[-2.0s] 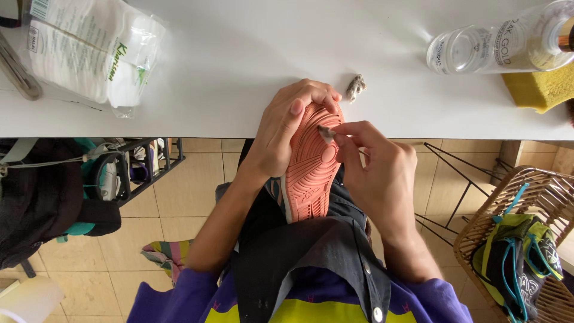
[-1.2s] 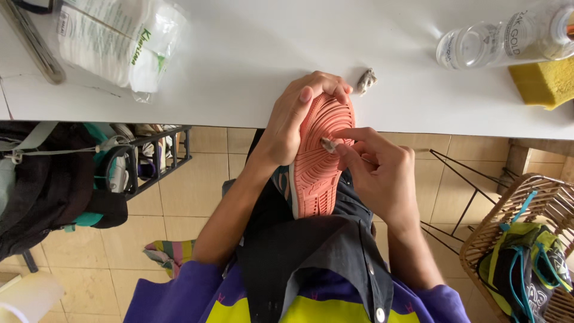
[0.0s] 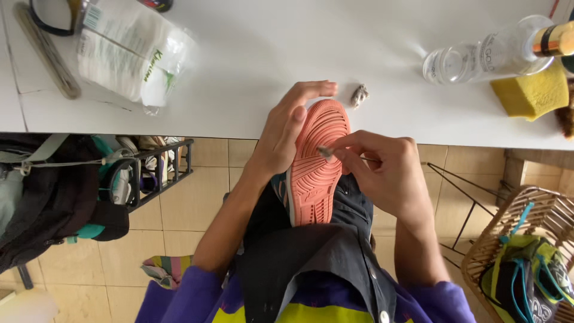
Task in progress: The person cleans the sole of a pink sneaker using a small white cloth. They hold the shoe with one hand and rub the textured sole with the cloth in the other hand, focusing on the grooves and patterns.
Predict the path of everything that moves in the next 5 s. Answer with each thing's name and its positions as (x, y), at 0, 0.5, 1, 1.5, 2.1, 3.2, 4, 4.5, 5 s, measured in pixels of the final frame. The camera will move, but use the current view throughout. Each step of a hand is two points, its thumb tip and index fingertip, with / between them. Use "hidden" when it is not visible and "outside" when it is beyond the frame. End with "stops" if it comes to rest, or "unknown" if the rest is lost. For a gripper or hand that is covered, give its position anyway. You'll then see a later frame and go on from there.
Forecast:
pink-soled sneaker: (315, 164) (318, 178) (318, 178) (318, 178) (318, 178) (317, 161) (319, 153) (321, 154) (317, 151)
small white cleaning cloth: (325, 153) (337, 161) (353, 165) (340, 162) (328, 170) (329, 131) (352, 115) (338, 126) (326, 114)
thin metal pick: hidden hidden (371, 157) (360, 172) hidden hidden hidden hidden hidden
left hand: (297, 109)/(334, 95) (332, 175)/(324, 163) (347, 173)/(347, 163) (337, 175)/(338, 160) (325, 179)/(325, 168) (315, 97)/(352, 98) (300, 93)/(344, 99) (303, 89)/(347, 100) (299, 88)/(345, 98)
right hand: (342, 154)/(331, 149) (348, 163)/(340, 153) (351, 166)/(355, 161) (349, 177)/(349, 162) (335, 174)/(328, 177) (359, 130)/(338, 135) (363, 128)/(354, 121) (373, 132)/(350, 131) (348, 123)/(337, 125)

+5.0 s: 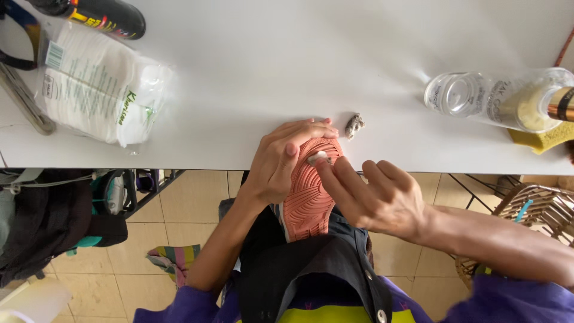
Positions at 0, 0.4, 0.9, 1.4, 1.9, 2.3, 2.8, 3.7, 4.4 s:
pink-soled sneaker: (309, 189) (311, 195) (308, 197) (311, 196) (310, 204) (309, 197) (307, 192) stops
small white cleaning cloth: (317, 158) (341, 155) (308, 174) (342, 156) (350, 164) (313, 167) (338, 153) (334, 152) (340, 151)
left hand: (285, 144)/(337, 137) (287, 145)/(337, 139) (289, 147)/(335, 142) (290, 152)/(335, 137) (283, 153)/(334, 146) (290, 155)/(336, 143) (287, 150)/(333, 139) (280, 150)/(336, 143) (286, 156)/(332, 139)
right hand: (340, 170)/(329, 168) (371, 166)/(355, 164) (326, 180)/(319, 177) (365, 173)/(350, 161) (366, 166)/(357, 163) (341, 176)/(323, 174) (356, 153)/(344, 155) (356, 149)/(341, 156) (346, 157)/(344, 152)

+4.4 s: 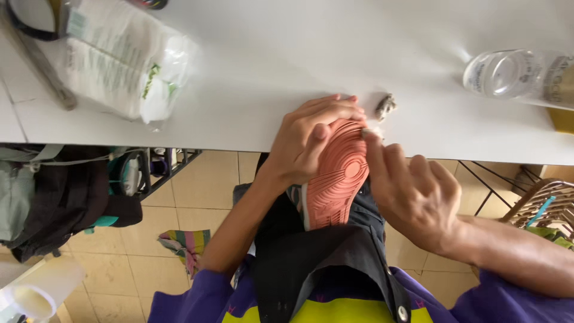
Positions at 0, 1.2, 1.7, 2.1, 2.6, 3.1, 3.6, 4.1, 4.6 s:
pink-soled sneaker: (335, 173) (343, 180) (346, 177) (355, 179) (352, 180) (351, 179) (350, 183) (349, 179) (352, 178)
small white cleaning cloth: (371, 132) (385, 140) (378, 143) (381, 146) (376, 160) (379, 147) (361, 169) (389, 153) (380, 145)
left hand: (322, 131)/(364, 119) (351, 128)/(373, 129) (351, 125)/(370, 133) (365, 135)/(379, 139) (365, 133)/(378, 139) (361, 131)/(376, 138) (364, 136)/(374, 139) (364, 133)/(375, 140) (370, 133)/(377, 139)
right hand: (377, 138)/(375, 133) (406, 139)/(404, 144) (397, 145)/(388, 152) (396, 146)/(395, 165) (395, 157)/(386, 168) (396, 146)/(386, 156) (374, 172)/(372, 185) (406, 154)/(392, 163) (400, 145)/(389, 158)

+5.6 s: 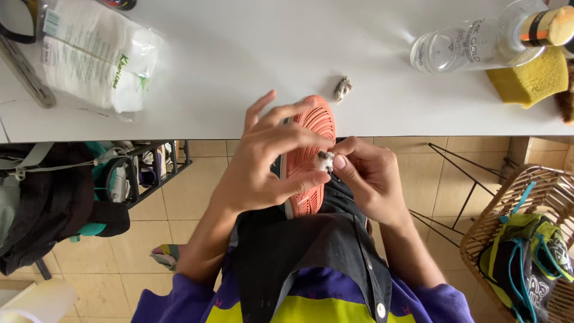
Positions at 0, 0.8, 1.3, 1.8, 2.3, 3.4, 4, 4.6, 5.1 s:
small white cleaning cloth: (325, 161) (328, 157) (325, 154) (322, 154) (322, 146) (313, 160) (316, 127) (315, 149) (326, 123)
thin metal pick: hidden (341, 155) (351, 143) (339, 171) hidden hidden hidden hidden (356, 140)
left hand: (330, 180)/(331, 148) (322, 158)/(321, 150) (324, 166)/(322, 152) (325, 171)/(321, 158) (319, 167)/(318, 155) (307, 174)/(301, 154) (311, 94)/(337, 100) (310, 96)/(329, 110) (309, 98)/(330, 107)
right hand: (334, 158)/(327, 167) (328, 160)/(331, 154) (336, 152)/(339, 150) (331, 153)/(330, 164) (340, 149)/(328, 156) (332, 160)/(322, 168) (328, 133)/(318, 139) (324, 152)/(318, 149) (341, 127)/(331, 127)

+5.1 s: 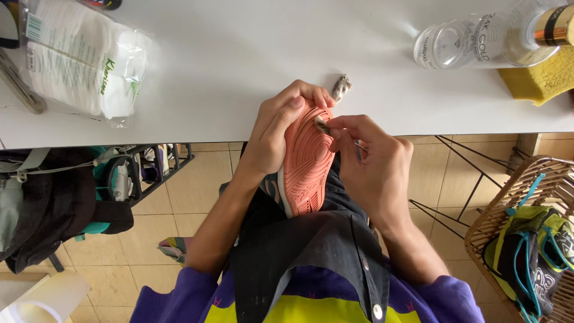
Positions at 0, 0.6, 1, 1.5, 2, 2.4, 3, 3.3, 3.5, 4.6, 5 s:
pink-soled sneaker: (306, 161) (306, 159) (307, 157) (305, 159) (306, 152) (290, 166) (291, 165) (300, 165) (300, 169) (298, 166) (298, 164)
small white cleaning cloth: (322, 126) (294, 169) (303, 161) (321, 128) (291, 166) (314, 157) (276, 173) (281, 177) (295, 182) (297, 172) (285, 173)
thin metal pick: (354, 143) (345, 162) (339, 174) (352, 148) hidden hidden hidden hidden hidden hidden hidden
left hand: (303, 101)/(326, 109) (299, 100)/(316, 114) (300, 99)/(318, 112) (297, 99)/(317, 113) (296, 96)/(315, 112) (285, 119)/(298, 115) (279, 130)/(294, 125) (293, 122)/(302, 127) (297, 128)/(306, 130) (290, 121)/(298, 124) (290, 119)/(297, 121)
right hand: (339, 130)/(328, 130) (322, 174)/(296, 173) (325, 167)/(310, 163) (338, 133)/(327, 132) (323, 176)/(293, 174) (325, 157)/(318, 151) (294, 177)/(285, 176) (315, 191)/(283, 182) (310, 176)/(300, 180) (312, 174)/(298, 163) (301, 176)/(291, 174)

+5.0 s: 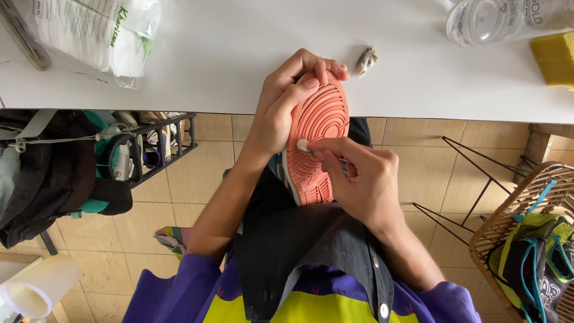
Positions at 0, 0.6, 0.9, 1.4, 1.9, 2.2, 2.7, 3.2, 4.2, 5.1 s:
small white cleaning cloth: (303, 145) (341, 133) (332, 140) (331, 143) (329, 124) (325, 129) (323, 134) (326, 147) (326, 121) (323, 77)
thin metal pick: hidden hidden hidden (348, 136) (341, 141) hidden hidden hidden hidden (364, 80)
left hand: (316, 80)/(323, 85) (331, 160)/(337, 119) (332, 150)/(314, 136) (338, 153)/(329, 141) (327, 149)/(325, 135) (320, 144)/(318, 131) (321, 147)/(315, 135) (331, 164)/(323, 142) (324, 126)/(318, 107) (309, 41)/(344, 64)
right hand: (320, 149)/(309, 146) (347, 129)/(339, 124) (337, 152)/(335, 136) (329, 147)/(333, 133) (332, 153)/(335, 135) (335, 142)/(332, 136) (332, 146)/(325, 144) (338, 144)/(332, 155) (330, 122)/(322, 130) (343, 79)/(335, 85)

